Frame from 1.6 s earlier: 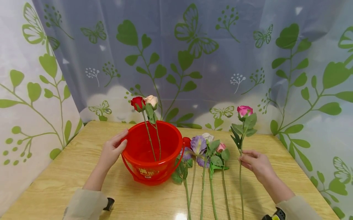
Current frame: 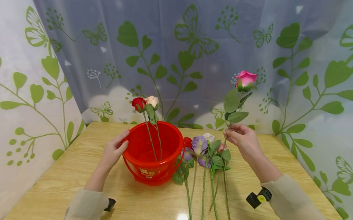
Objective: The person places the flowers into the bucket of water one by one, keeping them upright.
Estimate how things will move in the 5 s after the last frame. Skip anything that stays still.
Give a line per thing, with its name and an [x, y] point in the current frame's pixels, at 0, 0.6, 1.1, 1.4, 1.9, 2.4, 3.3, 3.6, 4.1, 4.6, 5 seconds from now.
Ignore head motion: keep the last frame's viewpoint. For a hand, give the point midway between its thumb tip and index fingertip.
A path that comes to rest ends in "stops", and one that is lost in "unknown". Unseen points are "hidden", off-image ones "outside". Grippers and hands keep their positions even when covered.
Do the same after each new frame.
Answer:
magenta rose: [229, 126] [228, 108] [223, 96] [217, 88] [204, 92] [180, 108] [165, 114] [164, 114] stops
right hand: [224, 128] [224, 109] [222, 94] [217, 88] [202, 92] [180, 109] [166, 115] [166, 116] [167, 119] [180, 125] [195, 136]

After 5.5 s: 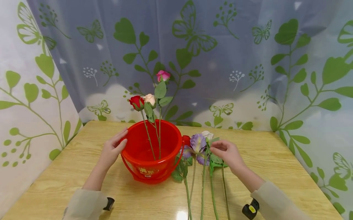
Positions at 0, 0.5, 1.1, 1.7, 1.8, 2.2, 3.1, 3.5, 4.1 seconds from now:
light pink rose: [223, 174] [223, 174] [223, 174] [223, 174] [223, 174] [223, 174] [231, 163] [228, 150] [219, 121]
right hand: [209, 145] [221, 154] [221, 166] [224, 167] [223, 169] [221, 171] [228, 156] [225, 142] [218, 112]

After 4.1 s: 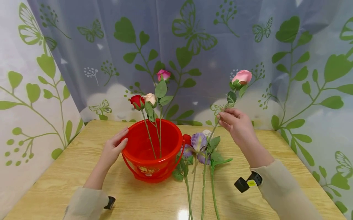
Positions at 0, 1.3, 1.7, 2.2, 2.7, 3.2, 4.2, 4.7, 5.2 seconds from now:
light pink rose: [219, 120] [172, 129] [169, 131] [169, 130] [168, 128] stops
right hand: [219, 111] [173, 128] [172, 131] [170, 128] [170, 126] [176, 129] [203, 150] [211, 165] [212, 174]

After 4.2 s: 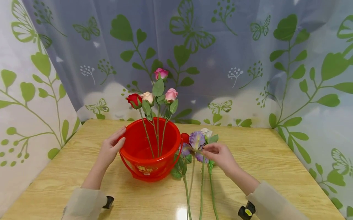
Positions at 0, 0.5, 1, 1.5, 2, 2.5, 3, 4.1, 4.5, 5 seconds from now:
white tulip: [210, 176] [210, 176] [210, 176] [210, 176] [210, 176] [213, 171] [219, 162] [205, 141] [199, 123] [194, 102]
right hand: [201, 149] [209, 163] [210, 173] [209, 174] [208, 175] [212, 166] [217, 156] [203, 136] [198, 118] [194, 97]

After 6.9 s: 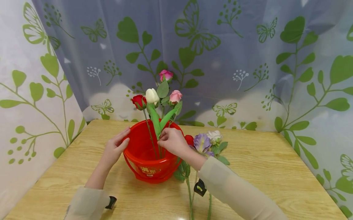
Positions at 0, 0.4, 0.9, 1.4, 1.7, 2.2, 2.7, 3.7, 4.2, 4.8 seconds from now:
white tulip: [159, 141] [158, 141] [152, 141] [146, 139] stops
white rose: [215, 154] [215, 154] [215, 154] [215, 154] [215, 154] [215, 154] [215, 154] [215, 154] [212, 172] [219, 163]
right hand: [159, 139] [158, 140] [156, 141] [166, 140] [179, 139] [200, 148] [202, 158] [212, 167] [210, 168] [217, 157]

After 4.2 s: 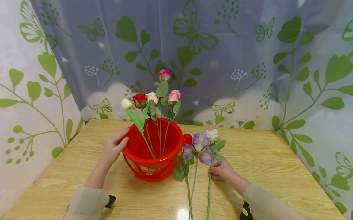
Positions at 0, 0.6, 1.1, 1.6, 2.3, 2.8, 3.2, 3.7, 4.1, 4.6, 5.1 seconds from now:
white rose: [211, 170] [217, 161] [217, 144] [210, 127] [199, 106] [175, 124] [167, 132] [163, 133] [161, 134] [158, 133] [157, 133]
right hand: [209, 167] [215, 156] [214, 141] [207, 123] [198, 103] [175, 120] [167, 129] [163, 131] [161, 133] [159, 134] [157, 133]

